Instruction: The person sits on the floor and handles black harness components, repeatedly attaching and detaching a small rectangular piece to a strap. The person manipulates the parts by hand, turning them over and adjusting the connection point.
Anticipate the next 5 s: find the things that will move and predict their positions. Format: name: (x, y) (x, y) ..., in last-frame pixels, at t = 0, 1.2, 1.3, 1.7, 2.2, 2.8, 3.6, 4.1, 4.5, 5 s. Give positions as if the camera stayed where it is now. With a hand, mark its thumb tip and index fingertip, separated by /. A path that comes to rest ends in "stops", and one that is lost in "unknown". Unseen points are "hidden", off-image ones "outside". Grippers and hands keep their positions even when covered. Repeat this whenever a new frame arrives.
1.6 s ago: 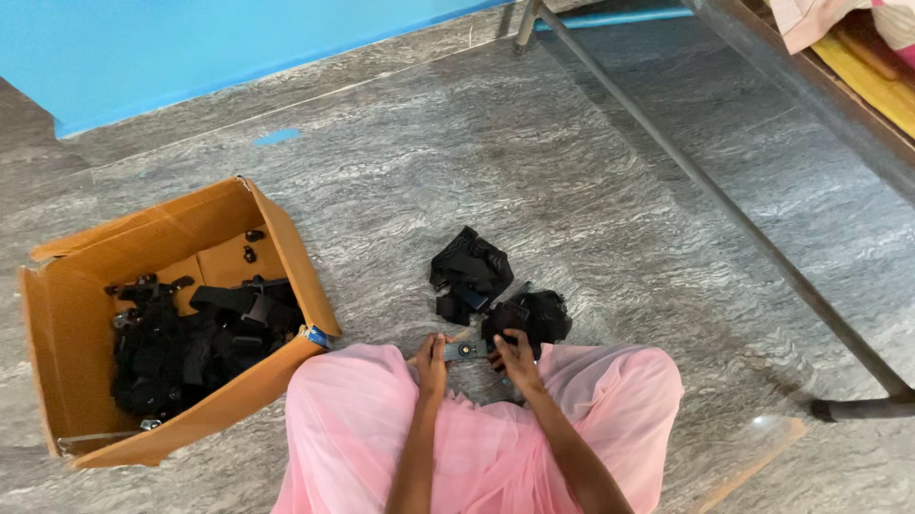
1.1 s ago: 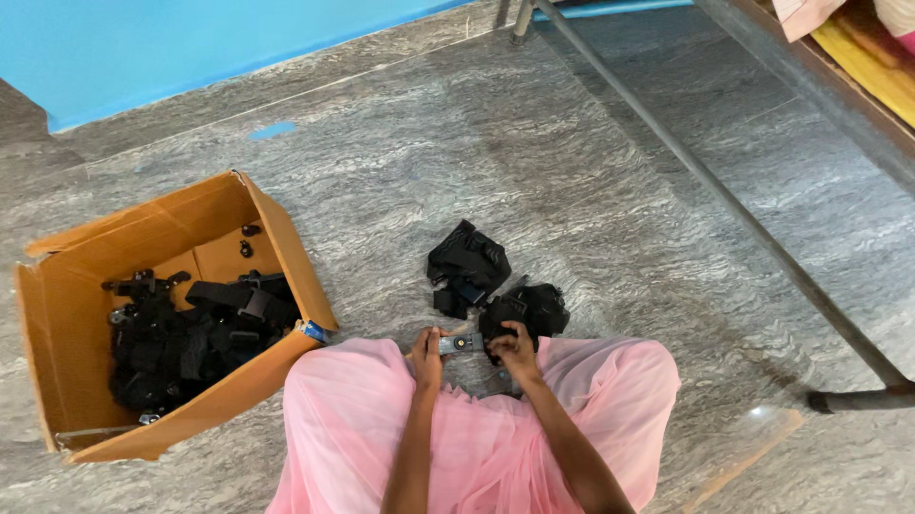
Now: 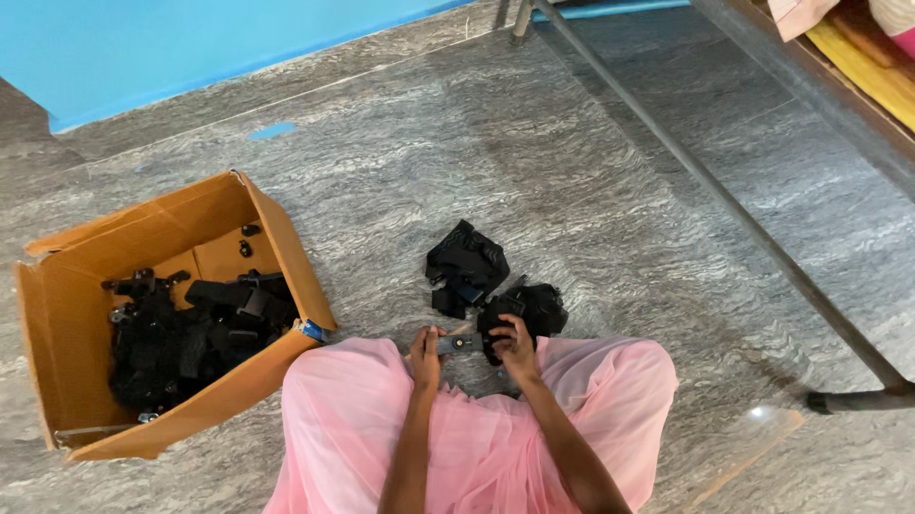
small black rectangular clamp mount: (459, 343) (457, 344) (458, 344) (459, 344) (458, 343) (466, 337) stops
left hand: (432, 328)/(442, 337) (429, 330)/(440, 338) (431, 329)/(442, 338) (430, 329)/(441, 337) (430, 328)/(440, 336) (447, 331)/(444, 330) (469, 355)/(464, 331) (447, 332)/(451, 332) (452, 339)/(449, 328) (451, 328)/(450, 325)
right hand: (490, 340)/(499, 309) (490, 333)/(507, 315) (488, 336)/(503, 320) (487, 340)/(500, 319) (493, 334)/(505, 312) (494, 328)/(496, 324) (493, 337)/(505, 316) (490, 338)/(497, 332) stops

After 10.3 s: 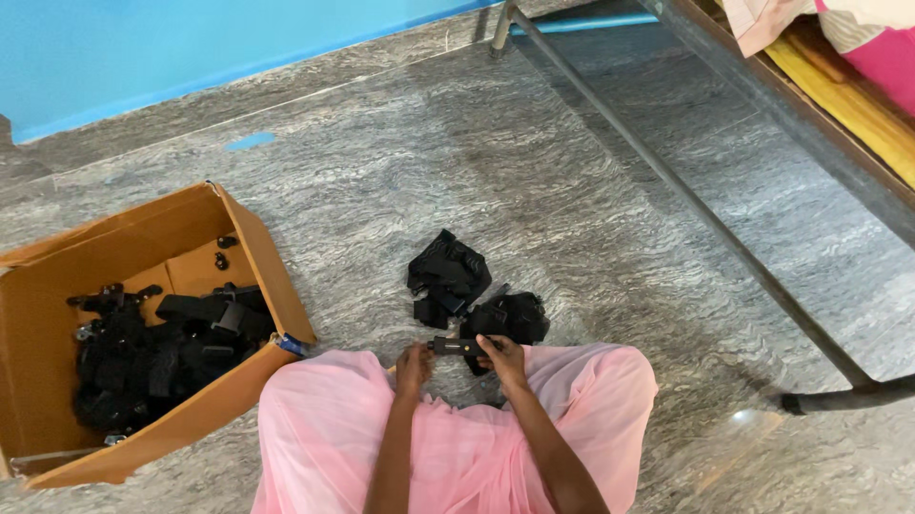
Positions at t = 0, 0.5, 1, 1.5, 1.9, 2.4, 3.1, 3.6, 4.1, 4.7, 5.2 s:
left hand: (418, 331)/(430, 342) (429, 343)/(427, 336) (425, 335)/(429, 343) (422, 328)/(428, 339) (445, 326)/(451, 337) (438, 329)/(448, 336) (436, 335)/(443, 339) (425, 338)/(427, 333) (429, 351)/(427, 332) (420, 346)/(410, 334) (417, 340)/(415, 337)
right hand: (480, 337)/(483, 338) (481, 335)/(484, 336) (480, 333)/(482, 335) (478, 334)/(479, 337) (495, 330)/(496, 329) (498, 340)/(493, 344) (492, 340)/(490, 339) (493, 336)/(492, 335) (486, 340)/(485, 338) stops

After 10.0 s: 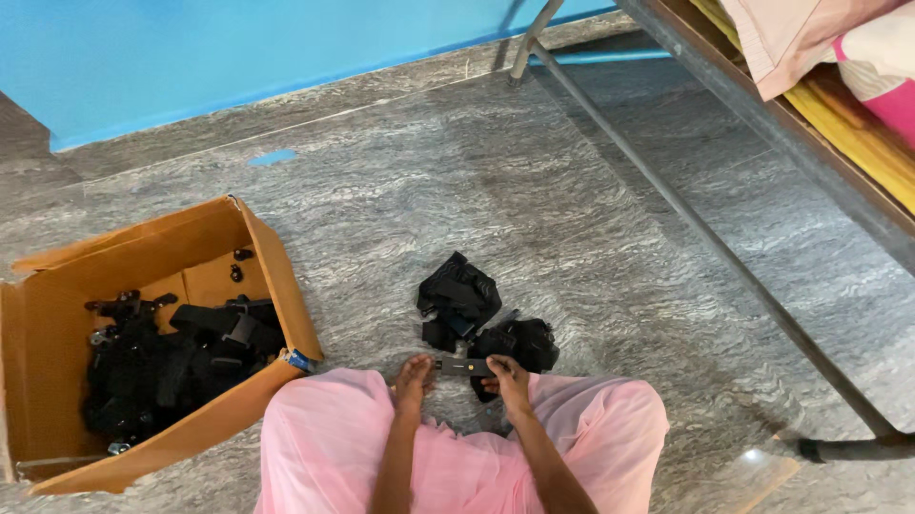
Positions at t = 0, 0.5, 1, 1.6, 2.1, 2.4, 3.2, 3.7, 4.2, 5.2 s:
small black rectangular clamp mount: (462, 367) (460, 379) (438, 362) (437, 361) (436, 360) (437, 360) (440, 358) stops
left hand: (428, 356)/(424, 350) (455, 377)/(457, 371) (429, 359)/(430, 355) (429, 358)/(431, 357) (426, 355)/(430, 353) (429, 356)/(432, 353) (431, 357)/(436, 357) (433, 357)/(438, 354) (436, 357)/(440, 355) (439, 351)/(443, 354)
right hand: (490, 356)/(488, 354) (473, 371)/(481, 348) (463, 386)/(465, 371) (465, 378)/(470, 383) (463, 382)/(468, 374) (462, 381)/(465, 377) (464, 377)/(469, 369) (466, 370)/(472, 373) (463, 378)/(472, 368) (470, 369)/(476, 373)

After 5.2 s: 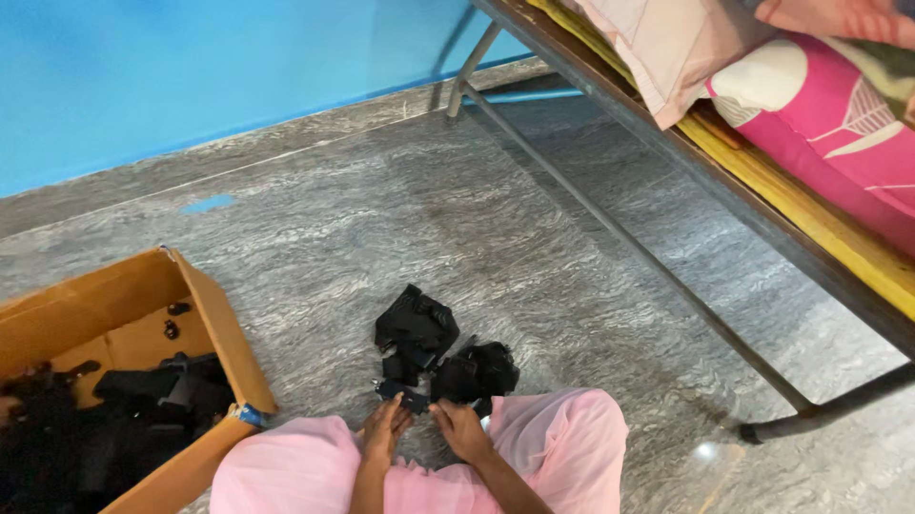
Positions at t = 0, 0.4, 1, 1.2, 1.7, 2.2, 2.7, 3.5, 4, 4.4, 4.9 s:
left hand: (396, 391)/(401, 393) (395, 397)/(398, 399) (395, 399)/(395, 402) (393, 402)/(396, 403) (396, 401)/(398, 403) (396, 399)/(394, 403) (396, 398)/(397, 401) (402, 400)/(407, 402) (397, 394)/(390, 381) (391, 392)/(397, 394) (383, 395)/(394, 417)
right hand: (430, 406)/(436, 408) (426, 419)/(432, 408) (423, 418)/(430, 412) (422, 413)/(427, 414) (423, 420)/(429, 410) (420, 415)/(427, 412) (420, 419)/(427, 403) (430, 406)/(429, 405) (442, 390)/(438, 402) (438, 395)/(440, 412) (428, 411)/(435, 401)

